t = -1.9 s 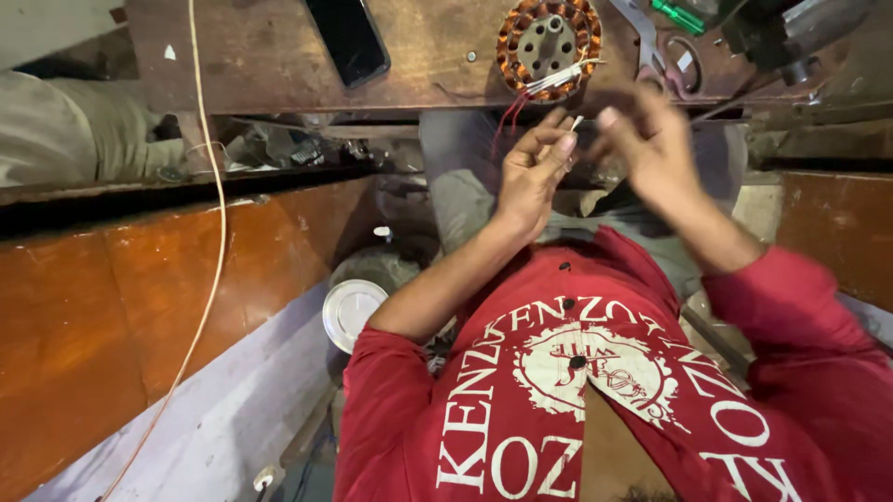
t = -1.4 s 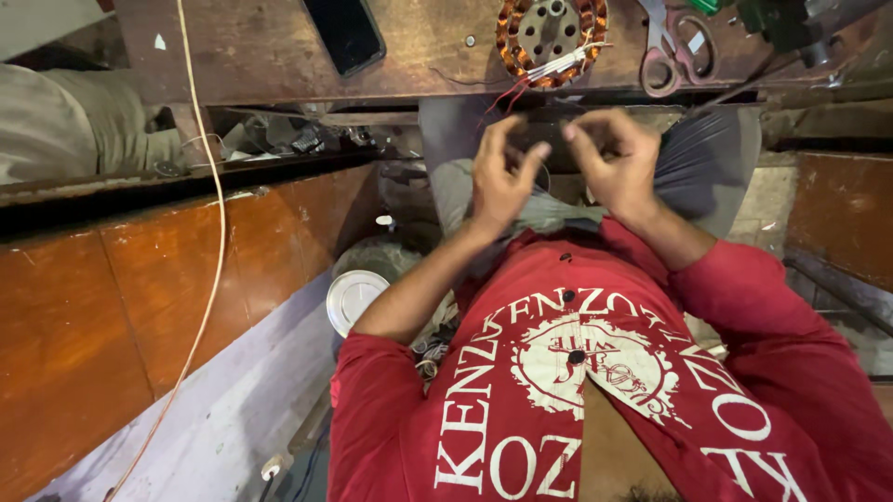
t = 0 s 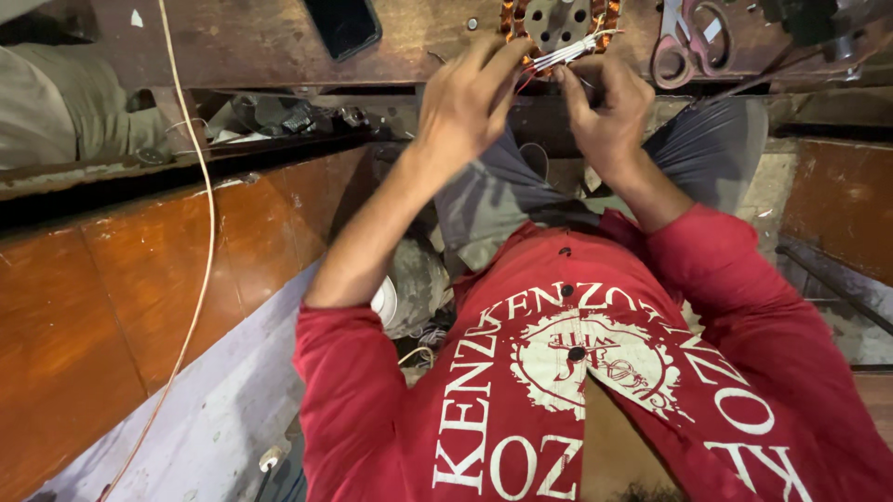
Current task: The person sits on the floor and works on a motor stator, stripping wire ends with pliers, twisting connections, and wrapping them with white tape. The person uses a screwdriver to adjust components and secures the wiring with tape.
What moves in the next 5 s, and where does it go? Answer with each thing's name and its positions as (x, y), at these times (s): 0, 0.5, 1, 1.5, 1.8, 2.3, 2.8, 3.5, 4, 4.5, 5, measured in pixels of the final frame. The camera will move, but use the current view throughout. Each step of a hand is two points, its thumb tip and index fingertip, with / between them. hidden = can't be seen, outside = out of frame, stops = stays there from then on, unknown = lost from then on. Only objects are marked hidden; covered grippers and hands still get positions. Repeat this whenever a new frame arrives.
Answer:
copper-wound motor stator with lead wires: (561, 24) (558, 21) (555, 28) (555, 28) (557, 28) (553, 18) (559, 9) (549, 44) (544, 46) (551, 45) (558, 15)
green-handled screwdriver: hidden hidden hidden hidden hidden hidden (696, 8) (564, 129) (537, 124) (554, 120) hidden
white tying string: (562, 70) (575, 94) (572, 93) (563, 79) (571, 84) (572, 94) (572, 99) (557, 114) (551, 111) (552, 108) (565, 104)
left hand: (520, 84)/(527, 40) (531, 74)/(527, 47) (522, 75)/(518, 54) (529, 86)/(529, 43) (530, 93)/(531, 61) (529, 104)/(539, 86) (543, 107)/(541, 97) (536, 109)/(530, 104) (535, 107)/(526, 103) (532, 111)/(527, 108) (543, 117)/(544, 108)
right hand: (564, 72)/(577, 72) (576, 100)/(585, 97) (573, 102)/(583, 100) (559, 85)/(569, 85) (560, 70)/(573, 71) (640, 47)/(643, 21) (690, 21)/outside (607, 162)/(601, 131) (573, 158)/(572, 122) (591, 172)/(585, 129) unknown

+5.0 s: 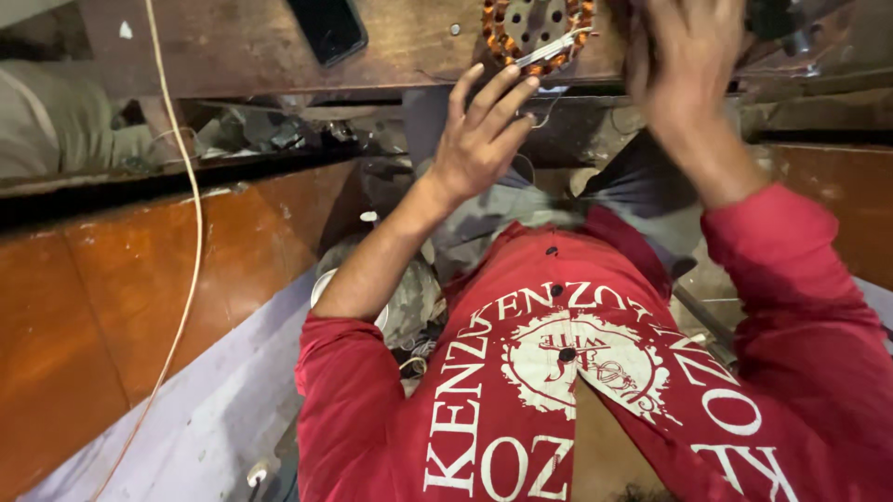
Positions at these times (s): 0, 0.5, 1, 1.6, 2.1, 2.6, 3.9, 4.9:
white tying string: (547, 114) (531, 107) (543, 83) (543, 75) (541, 62) (541, 58) (552, 57) (528, 80)
left hand: (527, 127)/(527, 119) (505, 97)/(508, 87) (467, 90)/(460, 84) (499, 99)/(496, 76) (531, 72)/(524, 49) (525, 78)/(522, 67) (527, 88)/(520, 80) (519, 100)/(508, 92)

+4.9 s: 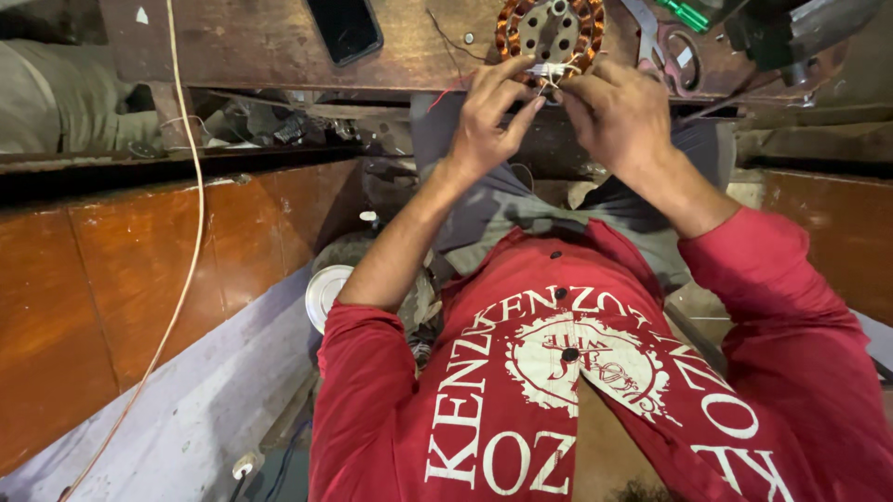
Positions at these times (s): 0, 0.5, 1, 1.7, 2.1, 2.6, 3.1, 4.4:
pink-handled scissors: (656, 42) (656, 42) (656, 42) (656, 42) (656, 42) (656, 42) (661, 46) (613, 110)
white tying string: (550, 84) (562, 57) (557, 69) (545, 76) (546, 83) (565, 86) (528, 83) (552, 72)
left hand: (537, 102)/(528, 93) (526, 69)/(524, 66) (538, 57)/(539, 49) (541, 105)/(543, 87) (525, 114)/(525, 95) (534, 63)/(534, 60) (526, 100)/(516, 74) (541, 135)/(533, 115)
right hand: (563, 93)/(570, 84) (584, 32)/(590, 55) (563, 87)/(592, 81) (546, 112)/(545, 112) (555, 123)/(575, 109) (589, 135)/(596, 125) (666, 94)/(683, 25) (594, 128)/(633, 65)

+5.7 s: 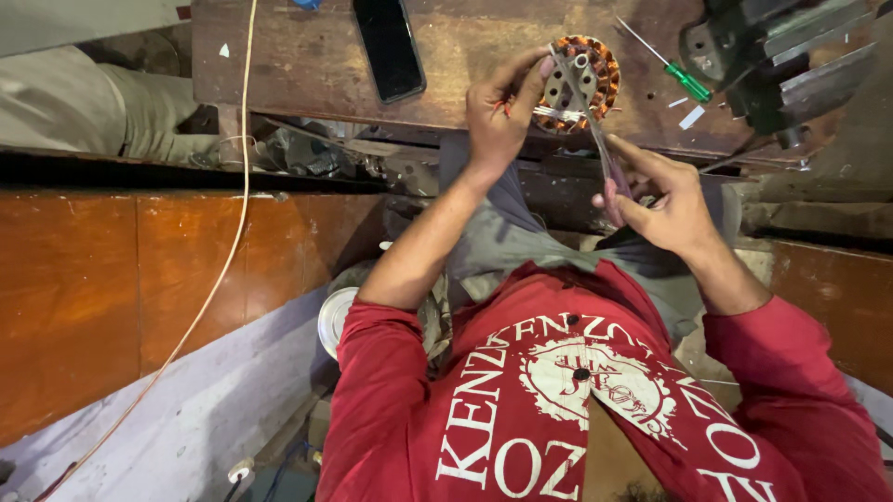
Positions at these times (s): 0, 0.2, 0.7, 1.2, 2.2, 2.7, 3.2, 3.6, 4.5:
pink-handled scissors: (603, 144) (603, 135) (642, 146) (634, 150) (616, 144) (627, 138) (621, 145) (627, 140) (615, 141)
left hand: (544, 68)/(545, 51) (548, 65)/(548, 50) (552, 65)/(557, 55) (561, 41)/(541, 7) (557, 73)/(562, 59) (560, 71)/(564, 58) (556, 69)/(558, 48) (556, 76)/(560, 49) (557, 86)/(564, 62)
right hand: (611, 190)/(611, 136) (618, 189)/(618, 133) (628, 181)/(652, 124) (628, 203)/(650, 148) (627, 203)/(634, 150) (626, 190)/(638, 143) (621, 205)/(639, 148) (630, 198)/(638, 145) (628, 200)/(631, 146)

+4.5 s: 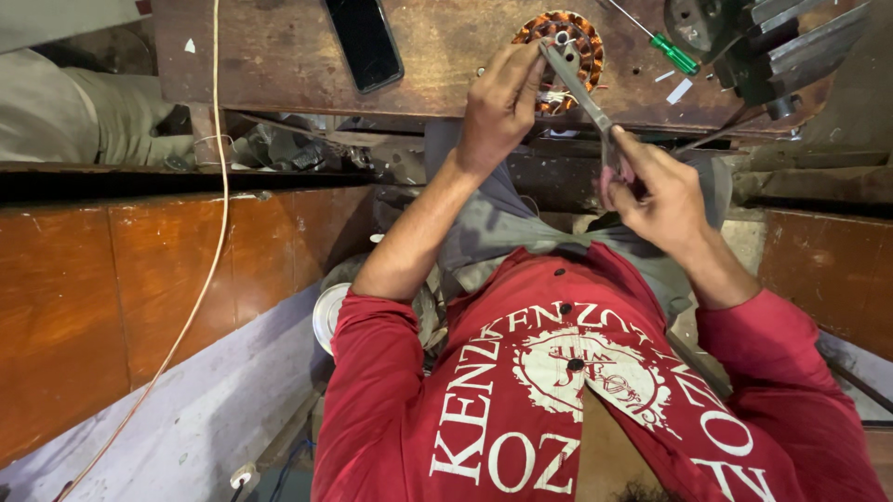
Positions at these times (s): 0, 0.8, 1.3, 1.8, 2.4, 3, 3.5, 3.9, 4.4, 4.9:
pink-handled scissors: (601, 123) (647, 54) (693, 57) stops
left hand: (541, 67)/(548, 41) (512, 47)/(521, 24) (536, 63)/(518, 24) (456, 73)/(473, 48) (554, 157)/(562, 132) (570, 158)/(573, 144) (562, 155)/(563, 145) (569, 157)/(571, 140) (564, 157)/(566, 145) (562, 157)/(563, 146)
right hand: (619, 182)/(621, 126) (647, 111)/(666, 50) (564, 82)/(561, 76) (551, 110)/(552, 80) (568, 161)/(568, 142) (597, 167)/(604, 139) (584, 158)/(593, 139) (583, 160)/(590, 148) (577, 166)/(588, 160) (576, 163)/(585, 155)

